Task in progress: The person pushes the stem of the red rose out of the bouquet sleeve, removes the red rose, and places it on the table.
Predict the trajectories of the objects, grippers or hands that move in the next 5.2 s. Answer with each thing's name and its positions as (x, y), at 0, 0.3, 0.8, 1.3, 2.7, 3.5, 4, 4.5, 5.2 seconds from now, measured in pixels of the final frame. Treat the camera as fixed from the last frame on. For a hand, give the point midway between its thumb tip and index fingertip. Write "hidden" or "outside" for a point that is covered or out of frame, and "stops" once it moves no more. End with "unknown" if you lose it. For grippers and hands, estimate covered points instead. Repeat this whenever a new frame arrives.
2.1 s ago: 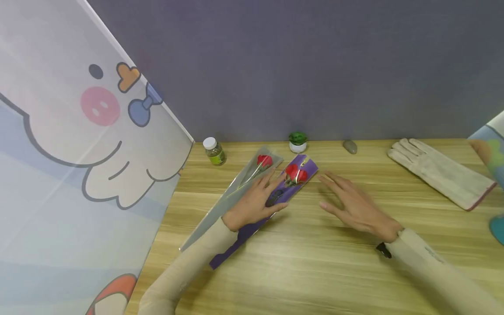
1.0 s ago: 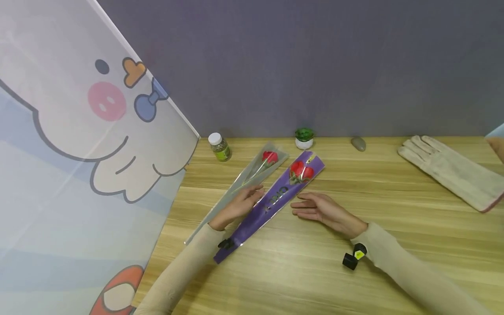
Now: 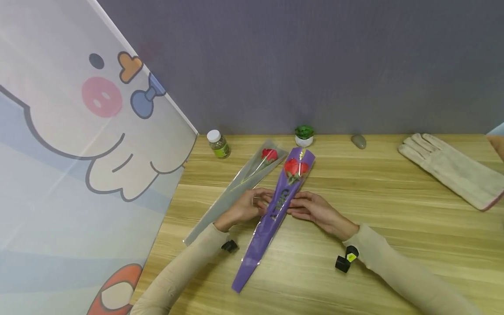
large red rose: (296, 167) (299, 163) (303, 157) (303, 156) (311, 154) (339, 135) (346, 128) (349, 129) (350, 132)
purple bouquet sleeve: (273, 214) (277, 213) (285, 208) (287, 204) (292, 201) (310, 181) (317, 178) (319, 178) (317, 182)
left hand: (270, 206) (273, 203) (283, 202) (286, 200) (287, 199) (293, 223) (297, 226) stops
right hand: (294, 203) (293, 202) (299, 197) (297, 196) (303, 192) (324, 174) (330, 169) (332, 171) (330, 175)

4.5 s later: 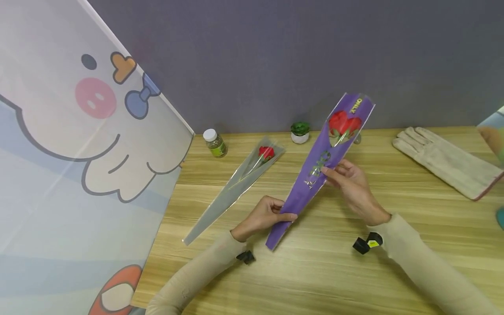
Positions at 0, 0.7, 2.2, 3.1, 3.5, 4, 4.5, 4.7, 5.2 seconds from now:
large red rose: (344, 124) (345, 128) (345, 131) (350, 131) (354, 128) (356, 127) (354, 122) (356, 123) (357, 127)
left hand: (296, 221) (299, 222) (300, 216) (294, 219) (294, 217) (292, 216) (296, 210) stops
right hand: (328, 166) (326, 170) (322, 172) (324, 170) (326, 168) (327, 167) (324, 167) (323, 170) (320, 175)

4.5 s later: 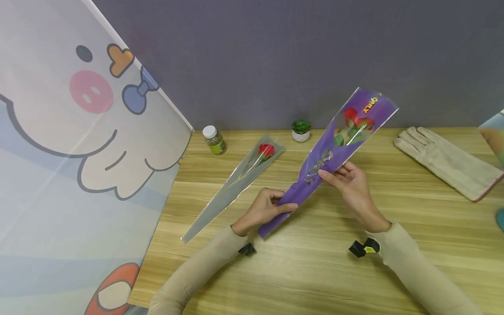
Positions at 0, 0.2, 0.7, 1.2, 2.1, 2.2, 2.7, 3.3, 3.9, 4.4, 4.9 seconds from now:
large red rose: (358, 121) (360, 122) (362, 126) (378, 113) (397, 102) (396, 102) (392, 104) (392, 105) (385, 107) (382, 106) (392, 102)
right hand: (326, 167) (326, 170) (322, 174) (317, 180) (329, 173) (328, 174) (330, 174) (335, 170) (323, 180) (319, 185) (323, 181)

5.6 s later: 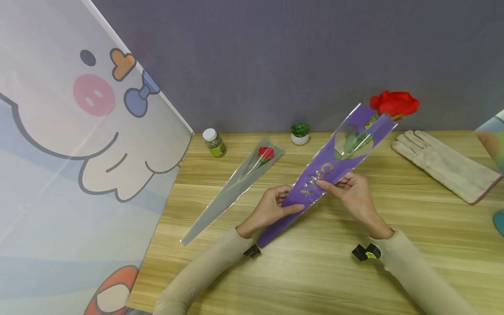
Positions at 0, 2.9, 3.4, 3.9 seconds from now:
large red rose: (395, 103) (381, 131) (374, 128) (375, 132)
purple bouquet sleeve: (322, 173) (314, 202) (310, 200) (307, 202)
left hand: (303, 207) (309, 215) (306, 217) (303, 219)
right hand: (324, 183) (377, 139) (369, 147) (365, 152)

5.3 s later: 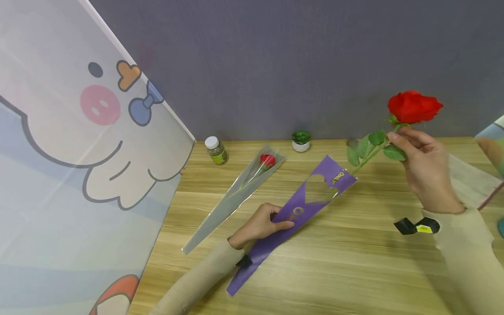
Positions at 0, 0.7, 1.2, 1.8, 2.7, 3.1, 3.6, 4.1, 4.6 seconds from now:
large red rose: (413, 107) (487, 66) (486, 69) (431, 109) (373, 141) (362, 150) (361, 155) (363, 158) (364, 163)
purple bouquet sleeve: (295, 214) (288, 215) (277, 216) (275, 213) stops
left hand: (292, 230) (285, 228) (283, 220) (278, 204) (269, 203) stops
right hand: (401, 131) (476, 95) (474, 101) (426, 131) (378, 157) (368, 164) (365, 171) (370, 175) (370, 182)

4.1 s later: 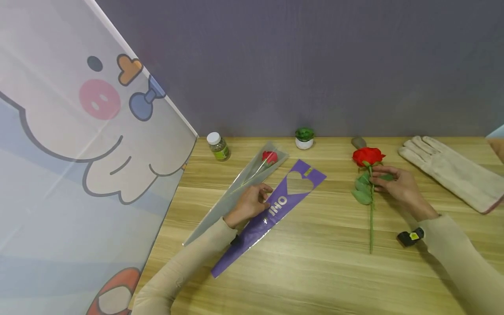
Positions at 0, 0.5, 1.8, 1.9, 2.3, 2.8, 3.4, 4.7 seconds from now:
large red rose: (368, 157) (369, 162) (354, 163) stops
left hand: (271, 201) (271, 201) (271, 203) (271, 202) (263, 193) (247, 188) (229, 184) (230, 195)
right hand: (375, 175) (375, 182) (367, 183) (370, 181) (357, 176) (310, 183) (268, 187) (258, 189)

